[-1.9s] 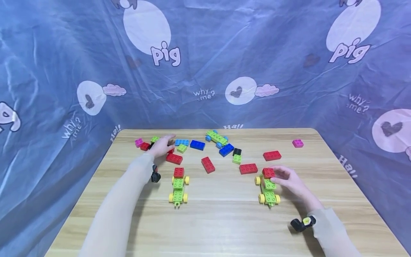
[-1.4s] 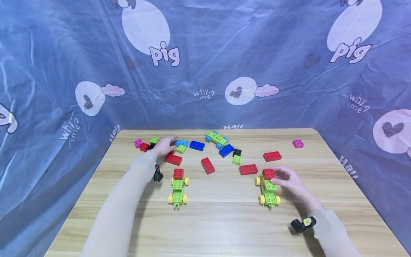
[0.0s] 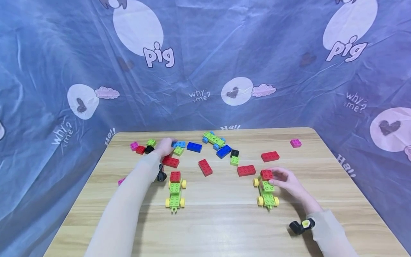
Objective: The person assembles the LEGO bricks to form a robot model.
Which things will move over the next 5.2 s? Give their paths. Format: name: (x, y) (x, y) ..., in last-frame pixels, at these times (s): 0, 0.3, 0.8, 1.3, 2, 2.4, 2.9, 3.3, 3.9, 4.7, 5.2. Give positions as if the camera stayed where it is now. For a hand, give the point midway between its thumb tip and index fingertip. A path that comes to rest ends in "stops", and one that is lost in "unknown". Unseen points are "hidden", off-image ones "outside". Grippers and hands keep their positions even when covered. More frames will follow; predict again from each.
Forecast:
light blue LEGO brick: (179, 144) (179, 138) (179, 136) (178, 140) (195, 152) (209, 164) (220, 190) (222, 206) (219, 215) stops
left hand: (179, 144) (179, 139) (180, 137) (178, 141) (195, 153) (209, 165) (220, 192) (222, 207) (221, 218) stops
right hand: (273, 178) (273, 178) (273, 177) (278, 167) (261, 164) (244, 171) (234, 193) (233, 210) (231, 220) stops

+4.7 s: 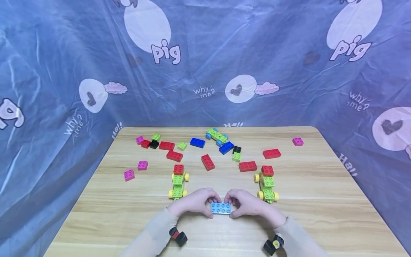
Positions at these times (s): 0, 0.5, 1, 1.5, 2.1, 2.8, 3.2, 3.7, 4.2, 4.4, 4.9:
red 2x4 LEGO brick: (248, 166) (248, 166) (248, 166) (248, 166) (248, 166) (243, 166) (243, 166) (241, 167) (238, 167) stops
right hand: (232, 213) (232, 214) (232, 212) (237, 185) (242, 168) (243, 168) (245, 167) (243, 167) (239, 168) (241, 169) (242, 173)

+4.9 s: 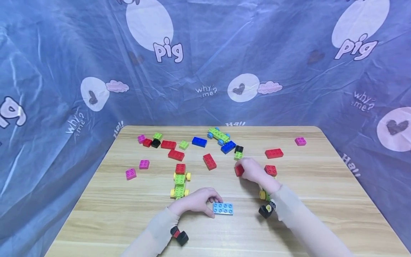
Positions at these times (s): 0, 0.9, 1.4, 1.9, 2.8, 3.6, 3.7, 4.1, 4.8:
red 2x4 LEGO brick: (240, 170) (236, 183) (235, 194) (234, 205) stops
right hand: (244, 173) (236, 186) (234, 197) (232, 209) (231, 212) stops

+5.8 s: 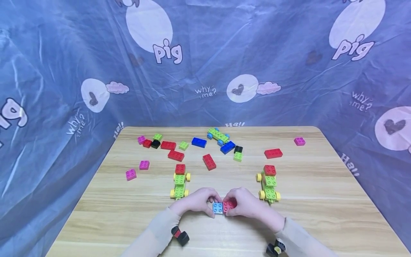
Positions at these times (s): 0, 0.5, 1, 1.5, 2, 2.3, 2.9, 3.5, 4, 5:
left hand: (222, 212) (222, 212) (223, 213) (222, 208) (218, 182) (217, 167) (216, 163) (215, 164) (214, 166) (218, 170)

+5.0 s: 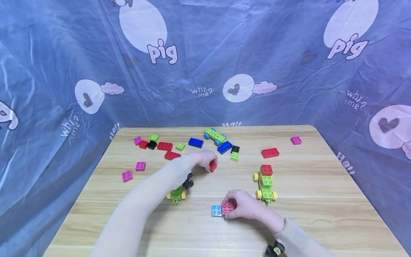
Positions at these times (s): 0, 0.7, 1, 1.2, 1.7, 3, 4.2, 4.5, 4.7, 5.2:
red 2x4 LEGO brick: (213, 166) (216, 161) (216, 164) (216, 169) (216, 185) (213, 207) stops
left hand: (215, 170) (223, 163) (225, 166) (226, 171) (226, 187) (223, 213) stops

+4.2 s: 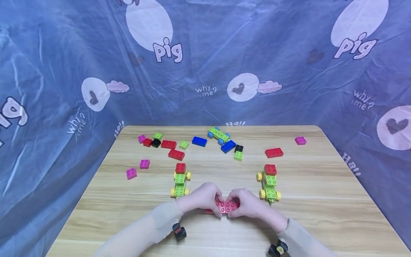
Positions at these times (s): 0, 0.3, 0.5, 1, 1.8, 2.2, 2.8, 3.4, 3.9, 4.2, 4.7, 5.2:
red 2x4 LEGO brick: (233, 207) (233, 207) (233, 207) (234, 207) (233, 207) (233, 207) (233, 207) (232, 206) (223, 206) (223, 207) (224, 204) (226, 194)
red 2x4 LEGO brick: (218, 207) (217, 207) (217, 207) (217, 207) (217, 206) (216, 207) (215, 208) (215, 207) (214, 208) (214, 208) (215, 207) (217, 196)
left hand: (227, 213) (227, 214) (226, 213) (226, 213) (226, 213) (221, 213) (212, 212) (211, 212) (210, 212) (210, 212) (211, 211) (214, 201)
right hand: (231, 213) (231, 213) (231, 213) (231, 213) (231, 213) (231, 214) (231, 213) (226, 212) (217, 213) (217, 213) (218, 211) (220, 202)

